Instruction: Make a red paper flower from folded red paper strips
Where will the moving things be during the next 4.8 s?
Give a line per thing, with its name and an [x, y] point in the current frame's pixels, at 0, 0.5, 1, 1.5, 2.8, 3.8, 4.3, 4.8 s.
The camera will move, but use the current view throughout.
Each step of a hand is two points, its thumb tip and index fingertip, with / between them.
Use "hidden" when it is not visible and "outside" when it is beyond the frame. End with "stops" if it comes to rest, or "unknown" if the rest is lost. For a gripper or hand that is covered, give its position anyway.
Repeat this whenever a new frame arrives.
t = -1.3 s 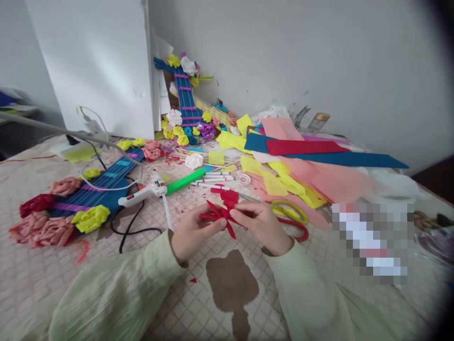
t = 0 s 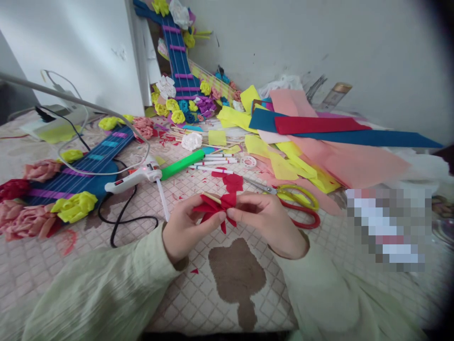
red paper flower on a wooden stick: [221, 207] [221, 208] [218, 208] [216, 209] [217, 208] [229, 193] [233, 186] [251, 178]
left hand: [226, 217]/[227, 209] [228, 216]/[227, 209] [224, 210]/[221, 206] [224, 210]/[220, 205] [224, 212]/[220, 198] [209, 203]/[213, 199] [213, 245]/[218, 250] unknown
right hand: [228, 211]/[229, 213] [227, 212]/[229, 199] [223, 214]/[222, 203] [229, 204]/[227, 204] [226, 213]/[224, 206] [238, 202]/[236, 189] [244, 191]/[243, 183] [258, 176]/[258, 171]

